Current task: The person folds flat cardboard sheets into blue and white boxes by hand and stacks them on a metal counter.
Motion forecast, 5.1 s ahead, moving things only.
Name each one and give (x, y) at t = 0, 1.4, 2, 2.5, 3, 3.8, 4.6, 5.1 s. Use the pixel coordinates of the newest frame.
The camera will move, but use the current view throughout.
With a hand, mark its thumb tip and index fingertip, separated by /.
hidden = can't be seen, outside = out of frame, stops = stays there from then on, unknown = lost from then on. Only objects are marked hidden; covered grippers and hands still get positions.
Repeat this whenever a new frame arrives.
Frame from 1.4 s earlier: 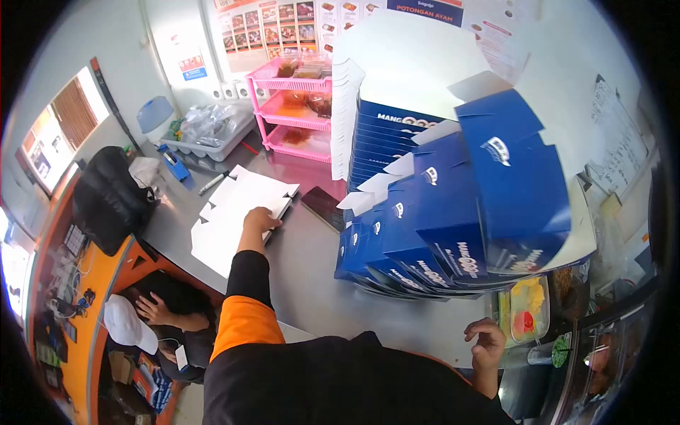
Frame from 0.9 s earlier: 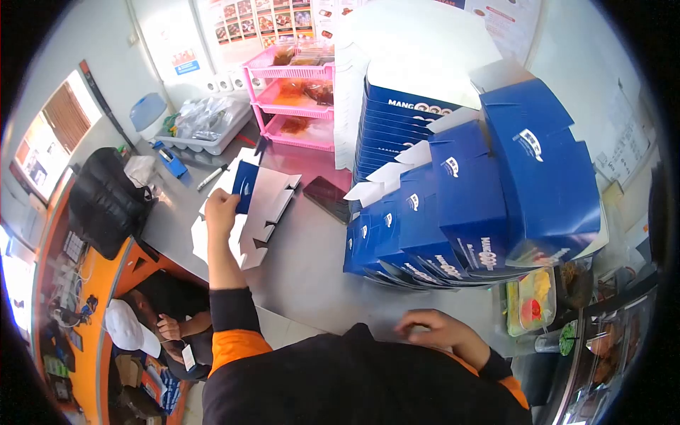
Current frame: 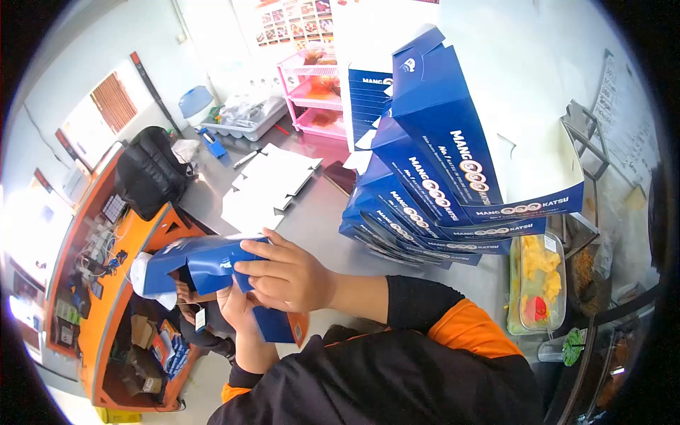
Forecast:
blue and white cardboard box: (223, 276) (250, 231) (242, 246) (229, 277) (302, 337) (312, 346) (291, 295) outside
left hand: (232, 273)/(229, 257) (180, 314)/(220, 282) (197, 286)/(194, 266) (219, 281)/(224, 259) (273, 357)/(289, 340) (294, 363)/(320, 352) (264, 348)/(261, 319) unknown
right hand: (260, 296)/(262, 286) (288, 182)/(284, 171) (260, 311)/(235, 310) (254, 303)/(238, 274) (260, 330)/(242, 314) (289, 350)/(270, 334) (319, 319)/(304, 268) (421, 308)/(433, 289)

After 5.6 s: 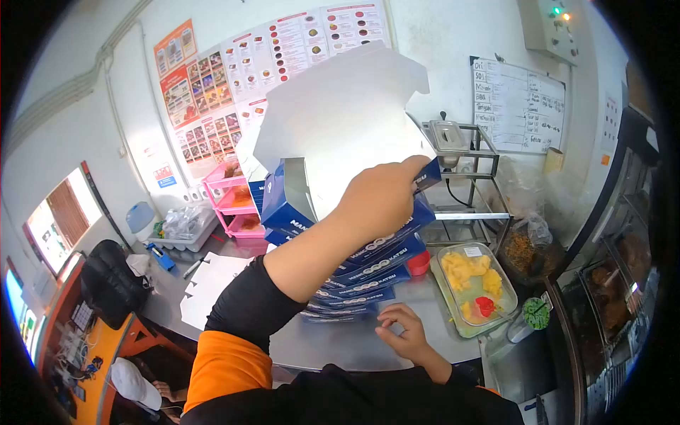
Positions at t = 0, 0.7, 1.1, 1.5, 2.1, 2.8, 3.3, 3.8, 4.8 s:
blue and white cardboard box: (345, 159) (354, 149) (353, 161) (358, 157) (362, 167) stops
blue and white cardboard box: (215, 285) (215, 285) (215, 285) (215, 285) (215, 285) (212, 284) (187, 269) (195, 313) (216, 355)
left hand: (411, 186)/(425, 164) (420, 164)/(427, 143) (399, 198)/(396, 180) (383, 207)/(379, 177) (198, 247)/(190, 240) (237, 278)/(235, 274) (187, 268)/(187, 270) (168, 342)/(177, 331) (218, 356)/(219, 341)
right hand: (378, 331)/(379, 320) (378, 330)/(380, 320) (378, 333)/(380, 324) (402, 313)/(404, 307) (361, 352)/(364, 350) (318, 349)/(327, 342) (273, 347)/(274, 338) (218, 374)/(203, 360) (227, 365)/(221, 352)

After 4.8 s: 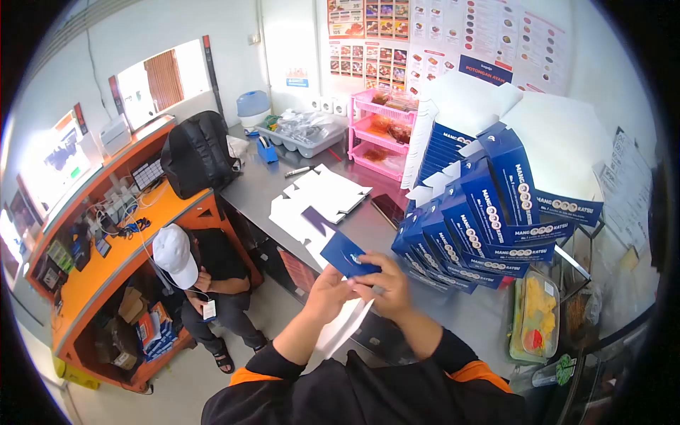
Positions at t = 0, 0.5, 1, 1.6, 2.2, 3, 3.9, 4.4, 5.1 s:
blue and white cardboard box: (537, 170) (537, 170) (537, 170) (537, 170) (537, 170) (537, 170) (548, 174) (603, 164) (350, 240)
blue and white cardboard box: (342, 271) (389, 379) (378, 270) (310, 297) (361, 327) (346, 345) (320, 247) (348, 250) (343, 276)
left hand: (351, 273)/(356, 258) (378, 383)/(392, 378) (263, 295)/(314, 264) (295, 292)/(283, 259) (332, 346)/(344, 312) (347, 375)/(369, 378) (303, 251)/(308, 253) (320, 242)/(319, 239) (314, 238)/(315, 235)
right hand: (358, 286)/(359, 270) (395, 377)/(379, 368) (455, 247)/(448, 235) (337, 336)/(339, 310) (373, 347)/(370, 308) (353, 387)/(343, 364) (605, 189)/(605, 190) (629, 215)/(615, 200) (376, 249)/(385, 242)

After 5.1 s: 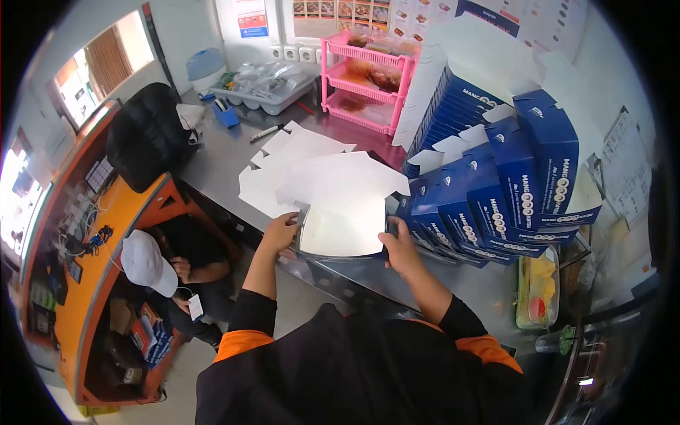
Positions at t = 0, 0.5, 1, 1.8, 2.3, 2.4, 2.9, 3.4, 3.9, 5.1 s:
blue and white cardboard box: (342, 218) (323, 225) (325, 228) (324, 230) (327, 229) (327, 230) (331, 248) stops
blue and white cardboard box: (338, 258) (315, 264) stops
blue and white cardboard box: (558, 165) (558, 165) (558, 165) (558, 165) (558, 165) (558, 165) (562, 140) (336, 192) (347, 213) (320, 224)
left hand: (300, 223)/(299, 217) (288, 220)/(292, 212) (287, 223)/(288, 208) (291, 214)/(288, 216) (290, 216)/(288, 217) (294, 212)/(288, 213) (290, 198)/(285, 180) (290, 209)/(287, 173) (268, 194)/(269, 195) (278, 221)/(289, 199)
right hand: (380, 234)/(388, 220) (355, 264)/(366, 234) (354, 266)/(359, 253) (355, 252)/(362, 227) (354, 253)/(362, 224) (369, 249)/(379, 215) (569, 162)/(567, 148) (402, 240)/(430, 180) (376, 236)/(391, 222) (351, 268)/(358, 259)

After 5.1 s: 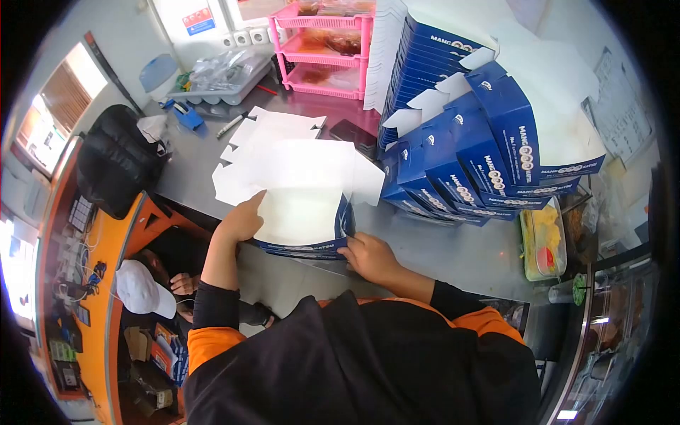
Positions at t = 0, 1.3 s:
blue and white cardboard box: (303, 253) (323, 249)
blue and white cardboard box: (303, 258) (320, 255)
right hand: (342, 253)/(348, 241) (599, 170)/(629, 158)

